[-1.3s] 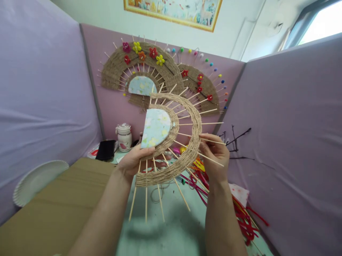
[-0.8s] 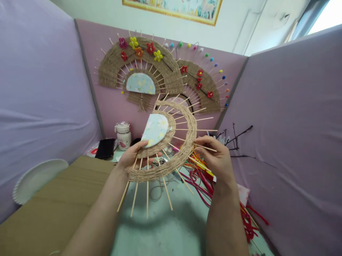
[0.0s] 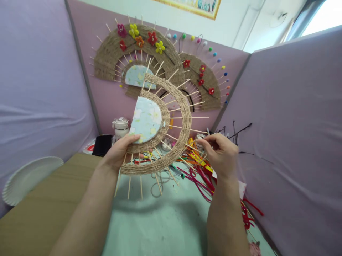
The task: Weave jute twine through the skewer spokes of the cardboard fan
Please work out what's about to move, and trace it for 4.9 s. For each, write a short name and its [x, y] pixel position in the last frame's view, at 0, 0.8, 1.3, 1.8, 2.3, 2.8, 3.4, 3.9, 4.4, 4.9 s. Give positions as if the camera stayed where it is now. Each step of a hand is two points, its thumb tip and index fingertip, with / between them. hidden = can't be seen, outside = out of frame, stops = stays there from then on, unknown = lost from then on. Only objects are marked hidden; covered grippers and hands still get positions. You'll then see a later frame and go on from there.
cardboard fan with skewer spokes and woven jute: [162, 128] [168, 134] [172, 141] [158, 140] [157, 141] [158, 144] [159, 149] [161, 151] [162, 152] [164, 156]
loose strand of jute twine: [160, 182] [161, 186] [161, 190] [161, 191] [160, 186] [161, 189] [193, 157] [195, 144] [198, 148] [208, 154]
left hand: [142, 137]/[147, 130] [146, 142]/[151, 133] [154, 140]/[157, 137] [142, 129]/[139, 143] [138, 129]/[129, 144] [141, 131]/[137, 144] [143, 132]/[138, 147] [146, 133]/[138, 149] [147, 135]/[138, 148] [150, 138]/[143, 150]
right hand: [199, 139]/[203, 144] [212, 140]/[211, 143] [205, 134]/[203, 136] [183, 143]/[185, 147] [190, 146]/[195, 152] [201, 149]/[200, 153] [202, 144]/[203, 148] [194, 140]/[194, 140] [201, 141]/[205, 140] [218, 144]/[223, 140]

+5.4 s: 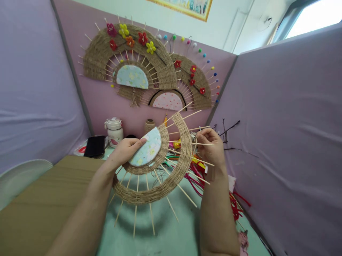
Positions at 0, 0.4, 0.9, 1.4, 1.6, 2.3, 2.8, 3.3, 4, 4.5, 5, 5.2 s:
cardboard fan with skewer spokes and woven jute: [159, 160] [164, 171] [162, 174] [160, 185] [163, 189] [158, 192] [166, 199] [173, 212] [175, 218] [185, 234] [176, 214] [179, 214]
loose strand of jute twine: [195, 146] [190, 134] [189, 135] [190, 136] [191, 138] [198, 156] [211, 164] [216, 174] [213, 165] [211, 159] [206, 149] [205, 148]
left hand: [147, 140]/[141, 152] [152, 152]/[149, 162] [151, 141]/[151, 145] [157, 148]/[159, 149] [160, 153]/[162, 152] [160, 158]/[161, 159] [169, 165]/[171, 166] [175, 175]/[176, 177] [178, 175]/[179, 176] [185, 195]/[184, 197] [176, 173]/[176, 174] [177, 172]/[176, 173]
right hand: [197, 134]/[202, 136] [188, 131]/[189, 131] [187, 131]/[188, 133] [189, 134]/[189, 135] [192, 139]/[191, 139] [197, 144]/[199, 141] [215, 136]/[213, 135] [215, 131]/[212, 137] unknown

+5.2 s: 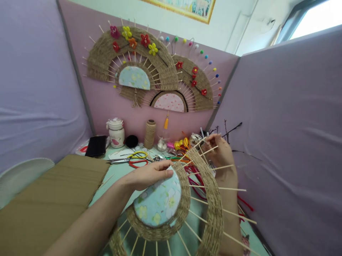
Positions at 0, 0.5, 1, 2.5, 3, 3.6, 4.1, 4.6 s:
cardboard fan with skewer spokes and woven jute: [179, 217] [191, 206] [165, 218] [146, 217] [141, 212] [156, 201] [153, 197] [149, 190]
loose strand of jute twine: [206, 149] hidden hidden [173, 169] [170, 172] hidden hidden [180, 147]
left hand: [177, 174]/[176, 174] [179, 164]/[175, 165] [161, 143]/[163, 148] [142, 134]/[147, 138] [135, 132]/[141, 134] [153, 149]/[162, 147] [144, 143]/[157, 134] [136, 139]/[148, 128]
right hand: [216, 133]/[208, 140] [188, 140]/[189, 141] [166, 145]/[167, 147] [175, 152]/[167, 160] [163, 153]/[162, 160] [176, 146]/[174, 153] [191, 137]/[176, 149] [194, 134]/[186, 142]

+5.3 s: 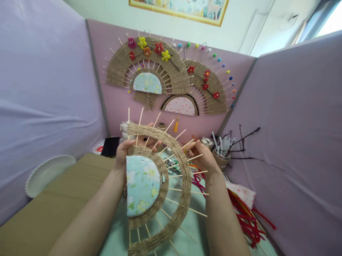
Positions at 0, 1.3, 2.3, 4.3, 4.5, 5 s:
cardboard fan with skewer spokes and woven jute: [162, 186] [159, 174] [117, 149] [138, 158] [107, 214] [97, 238]
loose strand of jute twine: hidden [192, 144] [181, 165] hidden [190, 233] [180, 223]
left hand: [137, 141]/[152, 125] [128, 135]/[143, 122] [66, 120]/[87, 108] [77, 145]/[87, 133] [51, 184]/[68, 169] [49, 212]/[62, 198]
right hand: [197, 139]/[188, 150] [207, 136]/[196, 143] [185, 165]/[187, 166] unknown

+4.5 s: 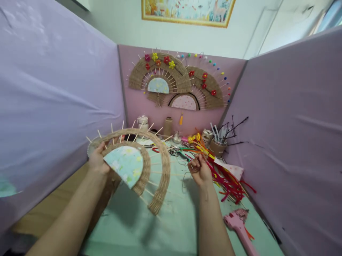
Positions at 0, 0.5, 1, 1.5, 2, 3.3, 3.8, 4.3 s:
cardboard fan with skewer spokes and woven jute: [138, 156] [130, 176] [136, 179] stops
loose strand of jute twine: [185, 178] [180, 177] [177, 175] [169, 165] [170, 178] [179, 178] stops
left hand: [107, 143]/[114, 137] [102, 163]/[108, 157] [98, 173]/[92, 162] [161, 160]/[161, 163] [130, 154]/[131, 154] [169, 133]/[164, 124] [172, 123]/[170, 121] [160, 114]/[158, 115]
right hand: [198, 153]/[197, 158] [184, 162]/[186, 164] [181, 163]/[180, 164] [173, 168]/[175, 161] [219, 162]/[215, 167] [194, 157]/[197, 154] [185, 159]/[186, 156] [196, 156]/[196, 150]

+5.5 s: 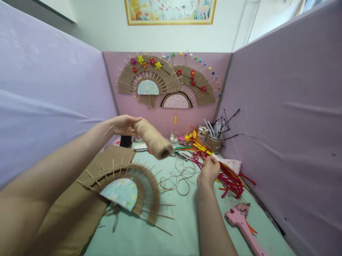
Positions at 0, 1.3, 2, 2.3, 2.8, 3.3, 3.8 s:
spool of jute twine: [153, 138] [144, 139] [145, 138] [140, 134] [165, 162] [150, 124] [160, 125]
left hand: [143, 119]/[141, 119] [144, 126]/[141, 125] [141, 118]/[134, 121] [138, 114]/[131, 117] [171, 133]/[160, 135] [148, 108]/[141, 111] [141, 106]/[143, 106]
right hand: [208, 154]/[209, 157] [211, 153]/[207, 160] [220, 156]/[215, 163] [219, 156]/[218, 161] [179, 156]/[178, 162] [203, 151]/[198, 159] [198, 155]/[207, 154]

